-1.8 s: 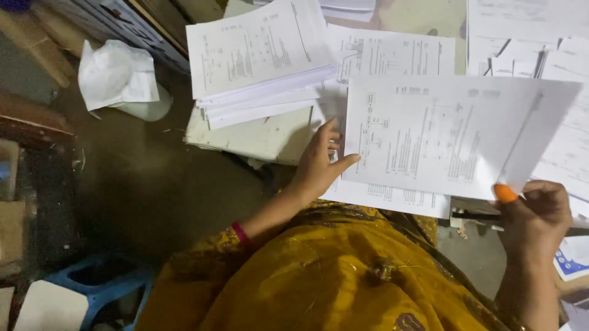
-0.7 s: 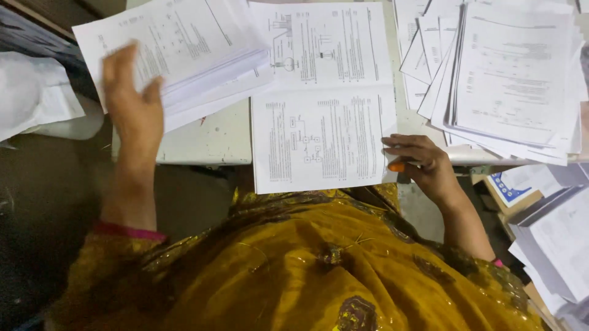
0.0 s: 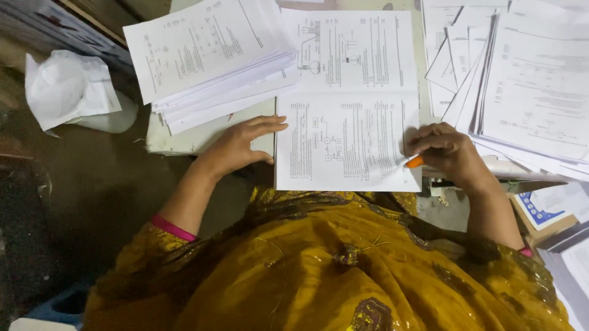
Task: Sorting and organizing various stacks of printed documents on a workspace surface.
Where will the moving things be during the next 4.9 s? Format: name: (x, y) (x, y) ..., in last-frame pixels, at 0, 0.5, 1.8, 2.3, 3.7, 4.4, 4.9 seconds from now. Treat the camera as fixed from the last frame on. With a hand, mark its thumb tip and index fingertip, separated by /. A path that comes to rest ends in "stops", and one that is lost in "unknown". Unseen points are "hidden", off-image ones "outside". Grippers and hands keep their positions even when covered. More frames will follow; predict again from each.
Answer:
printed paper sheet: (348, 97) (354, 97) (357, 100) (356, 99) (309, 36) (203, 52) (203, 52)
printed paper sheet: hidden hidden (349, 174) (349, 174) (349, 174) (352, 106) (354, 101)
left hand: (271, 164)/(286, 125) (294, 126)/(315, 113) (297, 142)/(311, 126) (302, 163)/(315, 153) (245, 79)/(238, 65) (271, 148)/(283, 127) (279, 141)/(303, 122)
right hand: (418, 157)/(410, 150) (448, 146)/(436, 144) (403, 143)/(424, 113) (377, 166)/(375, 156) (446, 148)/(449, 133) (417, 169)/(410, 156) (420, 159)/(415, 151)

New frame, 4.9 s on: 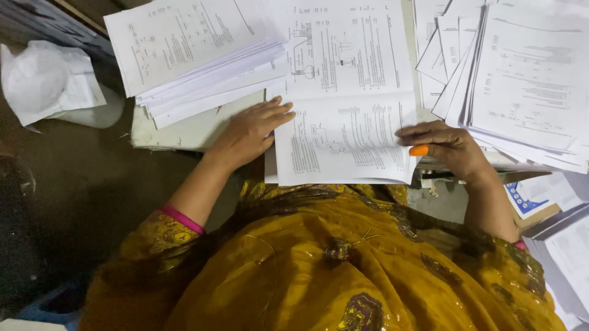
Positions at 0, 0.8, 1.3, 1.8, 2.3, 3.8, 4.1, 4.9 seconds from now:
printed paper sheet: (343, 95) (347, 136) (350, 88) (339, 86) (338, 85) (364, 108) (371, 103) (188, 40)
left hand: (269, 136)/(292, 116) (274, 142)/(286, 139) (286, 134)/(265, 115) (295, 147)/(318, 137) (278, 155)/(289, 142) (284, 142)/(268, 115) (302, 129)/(302, 114) (238, 116)/(240, 88)
right hand: (410, 153)/(405, 145) (410, 140)/(402, 142) (400, 132)/(416, 115) (379, 137)/(380, 116) (376, 146)/(373, 144) (424, 149)/(426, 143) (444, 158)/(453, 139) (403, 157)/(396, 144)

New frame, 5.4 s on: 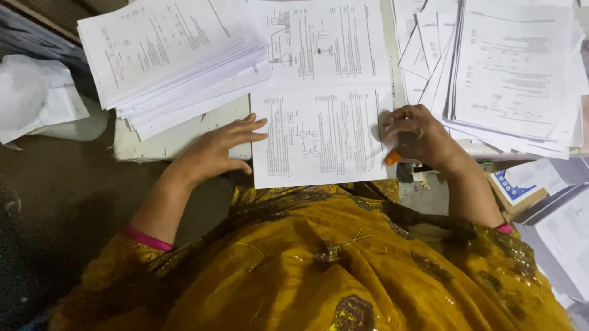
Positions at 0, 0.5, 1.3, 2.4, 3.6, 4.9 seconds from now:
printed paper sheet: (319, 90) (317, 88) (331, 125) (329, 84) (337, 45) (165, 45)
printed paper sheet: hidden hidden (323, 157) (323, 157) (323, 157) (321, 88)
left hand: (247, 174)/(265, 139) (256, 125)/(278, 105) (277, 143)/(274, 126) (259, 154)/(271, 142) (245, 96)/(243, 87) (252, 169)/(271, 120)
right hand: (394, 154)/(388, 139) (399, 144)/(393, 130) (388, 144)/(388, 134) (378, 148)/(374, 148) (427, 134)/(432, 124) (398, 136)/(396, 129)

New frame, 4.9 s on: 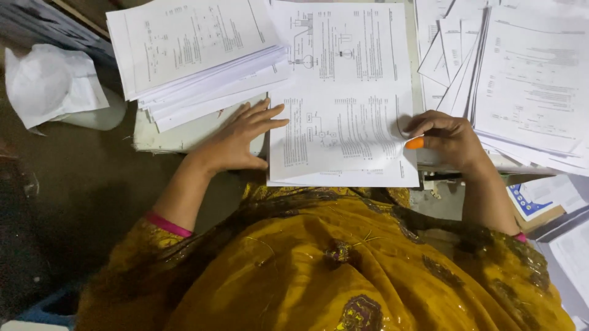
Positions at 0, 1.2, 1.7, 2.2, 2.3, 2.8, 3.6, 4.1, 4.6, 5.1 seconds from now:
printed paper sheet: (341, 92) (356, 90) (347, 92) (348, 88) (347, 90) (357, 95) (186, 24) (194, 42) stops
printed paper sheet: hidden (340, 162) (340, 162) (340, 162) (340, 162) (340, 162) (340, 162) (340, 91) (354, 103) (355, 145)
left hand: (266, 169)/(288, 121) (293, 128)/(271, 104) (320, 155)/(331, 147) (276, 151)/(279, 142) (278, 147)/(278, 129) (300, 112)/(291, 113) (141, 64)/(125, 52) (261, 173)/(282, 131) (286, 135)/(303, 127) (287, 143)/(299, 130)
right hand: (414, 144)/(413, 136) (405, 132)/(425, 115) (337, 157)/(333, 141) (411, 153)/(407, 145) (409, 152)/(407, 146) (417, 168)/(414, 146) (405, 185)/(399, 166) (409, 149)/(407, 142) (431, 147)/(425, 127) (412, 157)/(403, 142)

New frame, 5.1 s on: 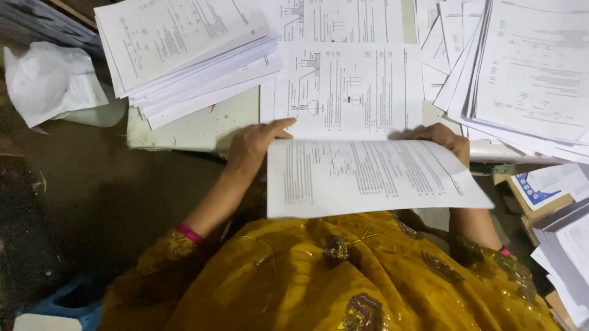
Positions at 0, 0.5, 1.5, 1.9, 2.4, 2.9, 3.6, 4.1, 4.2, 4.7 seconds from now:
printed paper sheet: (352, 138) (351, 82) (349, 83) (357, 89) (280, 26) (182, 33) stops
printed paper sheet: (341, 22) (341, 22) (341, 22) (341, 22) (341, 22) (341, 22) (347, 83) (346, 132) (353, 136) (350, 81)
left hand: (282, 137)/(294, 124) (288, 127)/(283, 91) (269, 141)/(271, 127) (294, 98)/(289, 103) (195, 50)/(171, 14) (134, 68)/(84, 41) (283, 110)/(301, 96) (284, 148)/(297, 143) (284, 139)/(295, 130) (287, 128)/(276, 89)
right hand: (410, 150)/(401, 134) (401, 132)/(439, 93) (424, 156)/(410, 144) (427, 164)/(413, 144) (440, 159)/(429, 147) (416, 171)/(401, 146) (427, 152)/(424, 143) (408, 150)/(406, 143) (405, 152)/(398, 144) (408, 132)/(437, 92)

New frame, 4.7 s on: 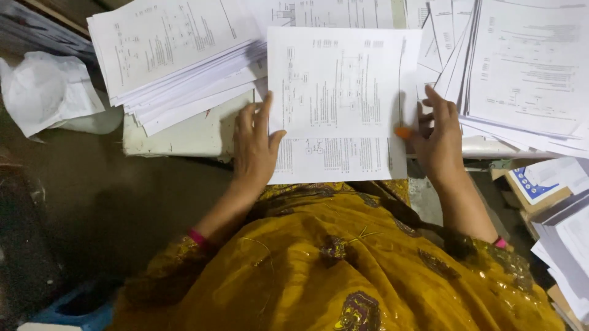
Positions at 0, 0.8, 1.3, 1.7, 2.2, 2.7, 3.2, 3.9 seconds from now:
printed paper sheet: (342, 83) (339, 84) (341, 84) (345, 87) (344, 86) (179, 33) (168, 42) (168, 42)
printed paper sheet: (336, 161) (336, 161) (336, 161) (336, 161) (336, 161) (336, 161) (319, 84) (337, 97)
left hand: (281, 131)/(268, 93) (270, 155)/(283, 141) (270, 137)/(263, 116) (286, 122)/(273, 108) (281, 99)/(269, 81) (128, 70)/(89, 53) (260, 171)/(278, 128) (276, 123)/(301, 103)
right hand: (401, 131)/(429, 91) (417, 154)/(410, 140) (373, 135)/(364, 127) (314, 157)/(295, 142) (348, 175)/(334, 162) (397, 167)/(387, 143) (403, 138)/(398, 139) (441, 146)/(430, 137)

